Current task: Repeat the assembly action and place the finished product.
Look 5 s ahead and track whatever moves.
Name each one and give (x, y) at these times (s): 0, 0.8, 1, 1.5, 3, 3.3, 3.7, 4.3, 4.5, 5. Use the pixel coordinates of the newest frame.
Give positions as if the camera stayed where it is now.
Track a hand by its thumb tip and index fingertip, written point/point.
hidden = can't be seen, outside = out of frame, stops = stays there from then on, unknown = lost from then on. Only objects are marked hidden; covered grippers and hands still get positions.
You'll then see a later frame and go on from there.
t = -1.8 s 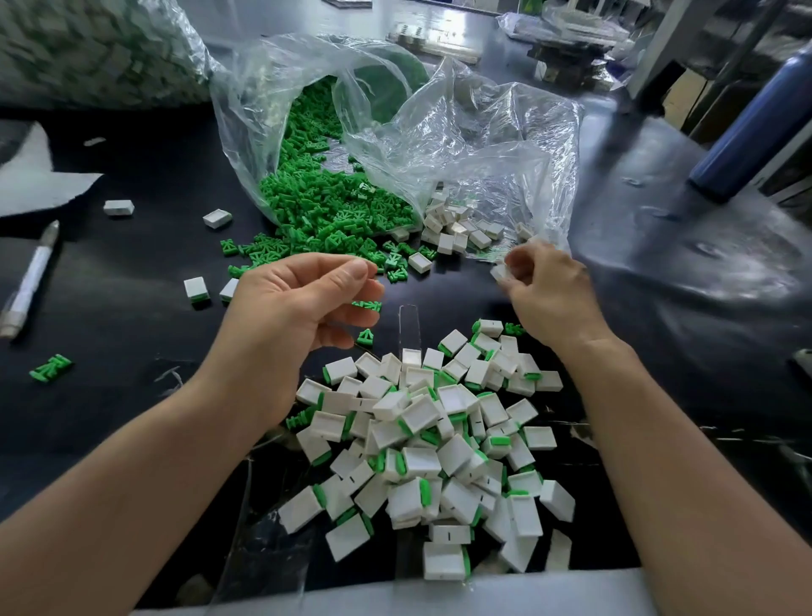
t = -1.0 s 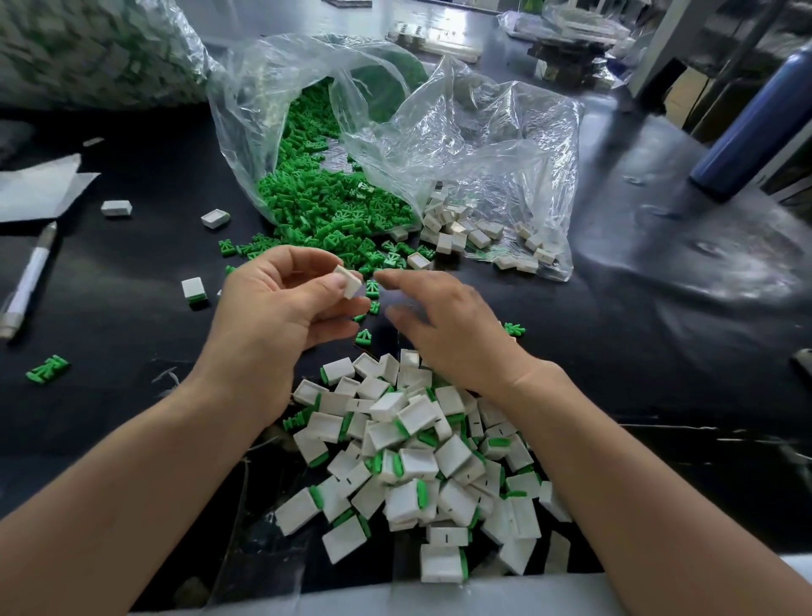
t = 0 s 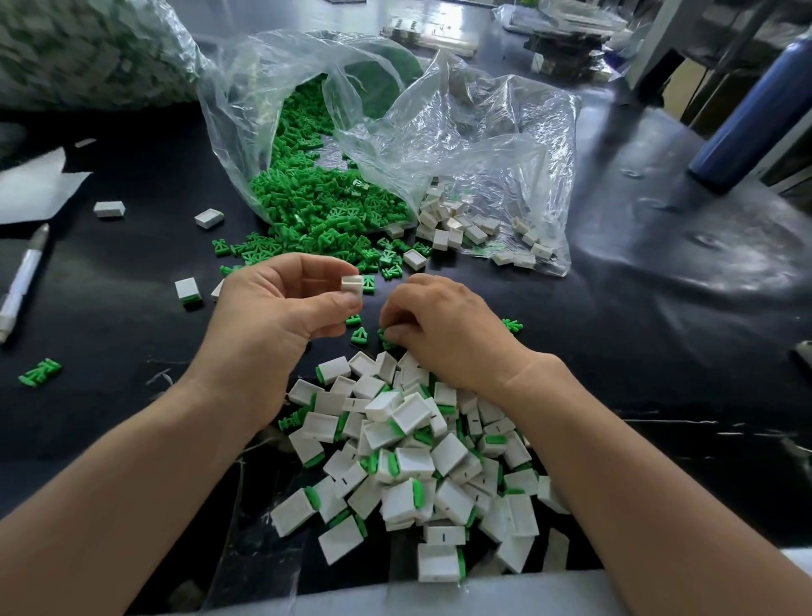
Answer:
white plastic housing: (351, 285) (375, 303) (376, 302) (379, 312) (391, 309) (391, 314) hidden hidden hidden (379, 305)
green plastic clip: (384, 337) (388, 296) (388, 297) (387, 309) (393, 299) hidden hidden hidden hidden (387, 287)
left hand: (363, 295)/(360, 272) (389, 315)/(397, 295) (387, 311)/(399, 298) (389, 321)/(397, 304) (385, 310)/(408, 304) (388, 314)/(411, 311) (385, 315)/(419, 302) (381, 318)/(410, 302) (377, 318)/(411, 305) (399, 312)/(404, 298)
right hand: (379, 324)/(376, 322) (386, 290)/(375, 284) (387, 292)/(379, 295) (388, 304)/(401, 327) (382, 262)/(368, 330) (380, 267)/(380, 346) (373, 279)/(340, 324) (368, 276)/(337, 300) (370, 277)/(338, 303) (402, 252)/(375, 343)

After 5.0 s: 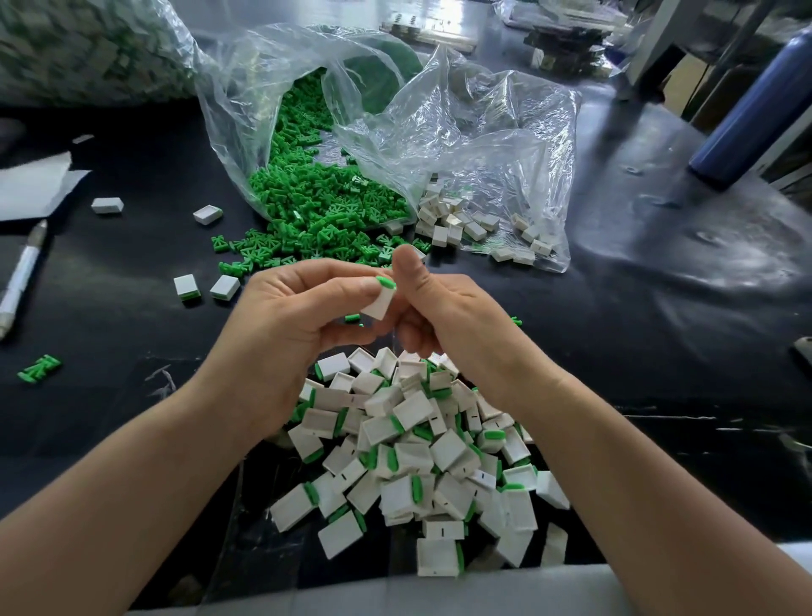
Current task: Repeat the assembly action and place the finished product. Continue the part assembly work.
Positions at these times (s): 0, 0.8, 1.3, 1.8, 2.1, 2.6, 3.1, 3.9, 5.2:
white plastic housing: (378, 301) (439, 380) stops
green plastic clip: (386, 283) (440, 391) stops
white plastic housing: (412, 255) (412, 255) (412, 255) (412, 255) (418, 270) (363, 289) (312, 260) (324, 261) (358, 289)
green plastic clip: hidden (365, 280) (365, 280) (365, 280) (365, 280) hidden hidden hidden (384, 295)
left hand: (398, 308)/(403, 294) (430, 335)/(427, 343) (323, 280)/(333, 262) (310, 264)/(321, 246) (314, 264)/(322, 246) (391, 308)/(403, 287) (338, 274)/(328, 268) (347, 275)/(341, 267) (385, 302)/(380, 295)
right hand: (401, 247)/(374, 339) (435, 260)/(443, 296) (445, 268)/(454, 293) (425, 263)/(410, 223) (422, 262)/(414, 253) (370, 273)/(377, 277) (392, 296)/(354, 269) (397, 288)/(387, 286) (384, 282)/(380, 291)

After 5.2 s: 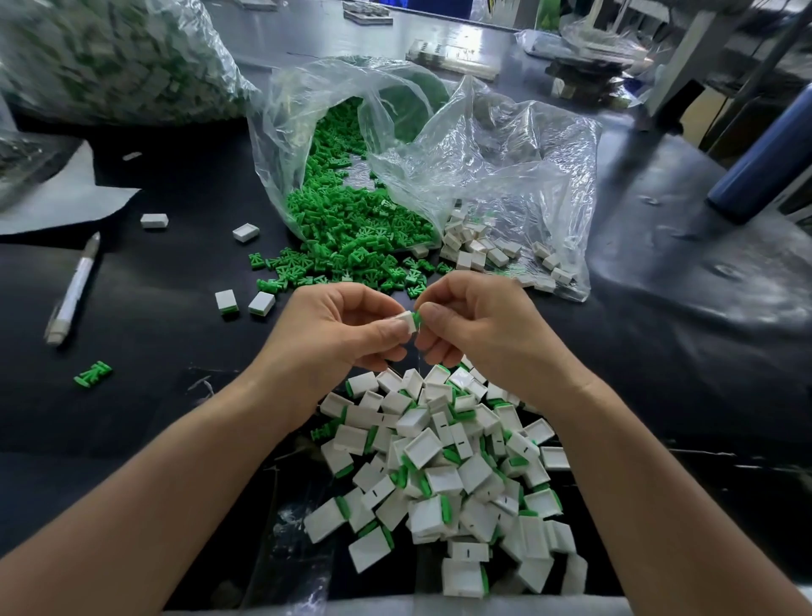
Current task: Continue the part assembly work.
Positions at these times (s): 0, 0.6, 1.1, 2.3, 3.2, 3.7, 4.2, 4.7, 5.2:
white plastic housing: (406, 323) (405, 321) (408, 336) hidden (411, 325) (409, 326) (408, 326) (407, 327) (424, 344)
green plastic clip: (416, 320) (415, 319) hidden (419, 311) (414, 311) hidden hidden hidden (434, 328)
left hand: (418, 328)/(411, 320) (416, 330)/(413, 323) (416, 349)/(415, 338) (425, 327)/(442, 314) (407, 321)/(436, 320) (412, 323)/(428, 320) (419, 340)/(429, 317) (406, 321)/(430, 320) (428, 336)/(447, 336)
right hand: (415, 307)/(411, 316) (413, 310)/(419, 338) (408, 324)/(430, 346) (418, 276)/(371, 351) (413, 279)/(397, 359) (393, 287)/(370, 338) (393, 287)/(363, 314) (406, 272)/(390, 357) (457, 279)/(462, 314)

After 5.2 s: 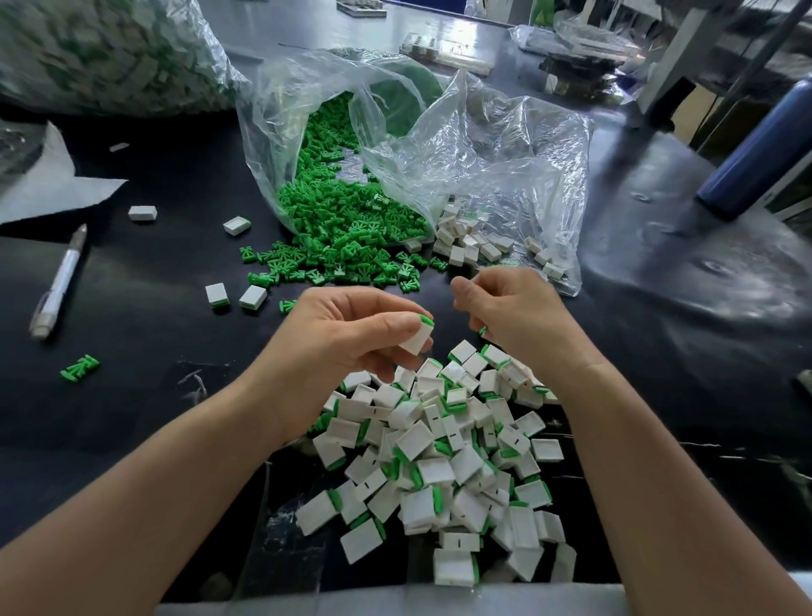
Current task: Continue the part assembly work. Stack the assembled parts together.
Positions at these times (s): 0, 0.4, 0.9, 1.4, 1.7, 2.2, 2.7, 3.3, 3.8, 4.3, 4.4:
white plastic housing: (416, 337) (447, 422) stops
green plastic clip: (426, 321) (456, 404) stops
white plastic housing: hidden hidden hidden (453, 302) (451, 304) (404, 309) (352, 279) (370, 296) (384, 305) (393, 312) (392, 313)
green plastic clip: hidden hidden hidden hidden hidden hidden (371, 324) (425, 315) (420, 297) (404, 303) (403, 304)
left hand: (421, 329)/(439, 329) (434, 322)/(445, 336) (407, 307)/(421, 309) (399, 306)/(416, 309) (390, 300)/(407, 298) (403, 311)/(398, 293) (354, 280)/(357, 268) (380, 301)/(379, 284) (397, 317)/(397, 301) (411, 322)/(412, 305) (409, 325)/(410, 310)
right hand: (449, 273)/(455, 308) (456, 277)/(463, 304) (482, 264)/(460, 201) (479, 289)/(433, 268) (446, 296)/(448, 293) (399, 310)/(396, 297) (371, 313)/(352, 298) (424, 313)/(404, 302) (415, 294)/(406, 288) (407, 296)/(408, 293) (405, 300)/(406, 299)

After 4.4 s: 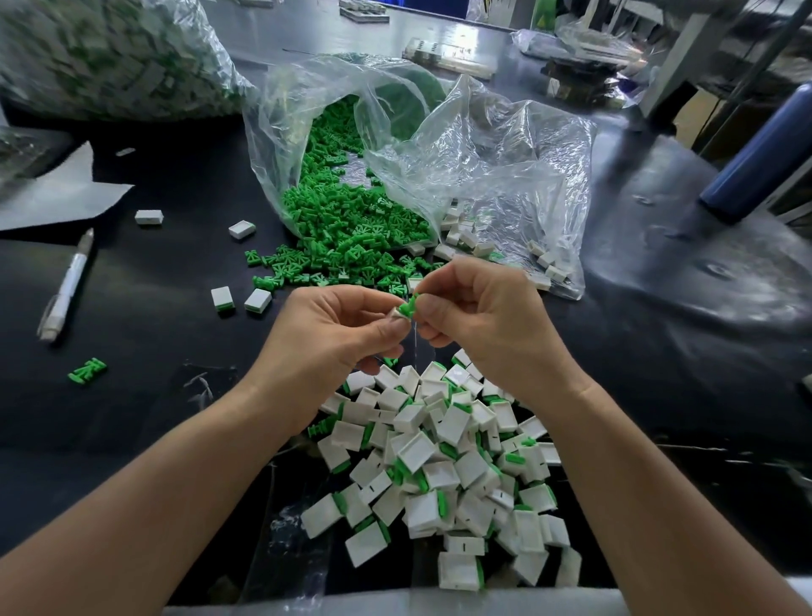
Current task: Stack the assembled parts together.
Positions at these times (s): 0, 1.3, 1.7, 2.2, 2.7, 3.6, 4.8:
white plastic housing: (397, 316) (398, 321) (397, 340) (406, 310) (406, 316) (407, 326) hidden
left hand: (414, 328)/(414, 313) (411, 334)/(410, 325) (415, 348)/(420, 338) (418, 332)/(430, 316) (417, 319)/(432, 311) (406, 320)/(433, 316) (407, 336)/(425, 330)
right hand: (410, 303)/(411, 303) (412, 312)/(423, 335) (408, 325)/(419, 338) (422, 272)/(384, 353) (410, 282)/(376, 345) (403, 290)/(386, 350) (393, 297)/(368, 332)

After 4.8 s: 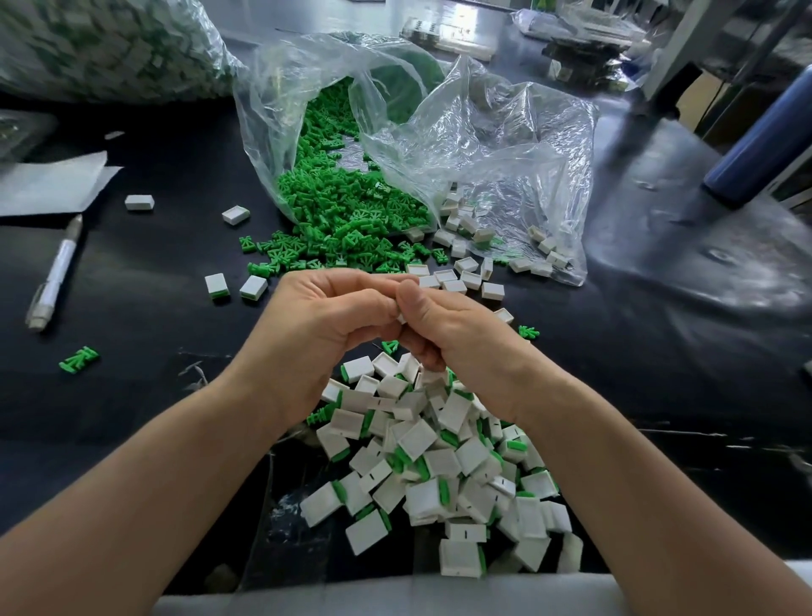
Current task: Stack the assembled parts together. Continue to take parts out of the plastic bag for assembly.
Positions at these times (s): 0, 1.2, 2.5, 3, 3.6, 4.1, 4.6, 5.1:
white plastic housing: hidden (436, 352) (403, 445) stops
green plastic clip: hidden (447, 337) (397, 466) stops
white plastic housing: hidden hidden (427, 287) (433, 271) (396, 306) (397, 306) (404, 304) (401, 316)
green plastic clip: hidden hidden hidden hidden (419, 293) (414, 288) (416, 294) (414, 311)
left hand: (407, 321)/(425, 316) (455, 349)/(450, 324) (361, 262)/(376, 268) (367, 267)/(378, 274) (393, 308)/(404, 296) (408, 314)/(411, 297) (412, 313)/(412, 300) (411, 322)/(414, 312)
right hand: (393, 282)/(366, 318) (468, 235)/(458, 299) (414, 284)/(406, 260) (424, 264)/(415, 246) (410, 303)/(401, 280) (411, 292)/(408, 279) (415, 293)/(413, 283) (417, 309)/(405, 308)

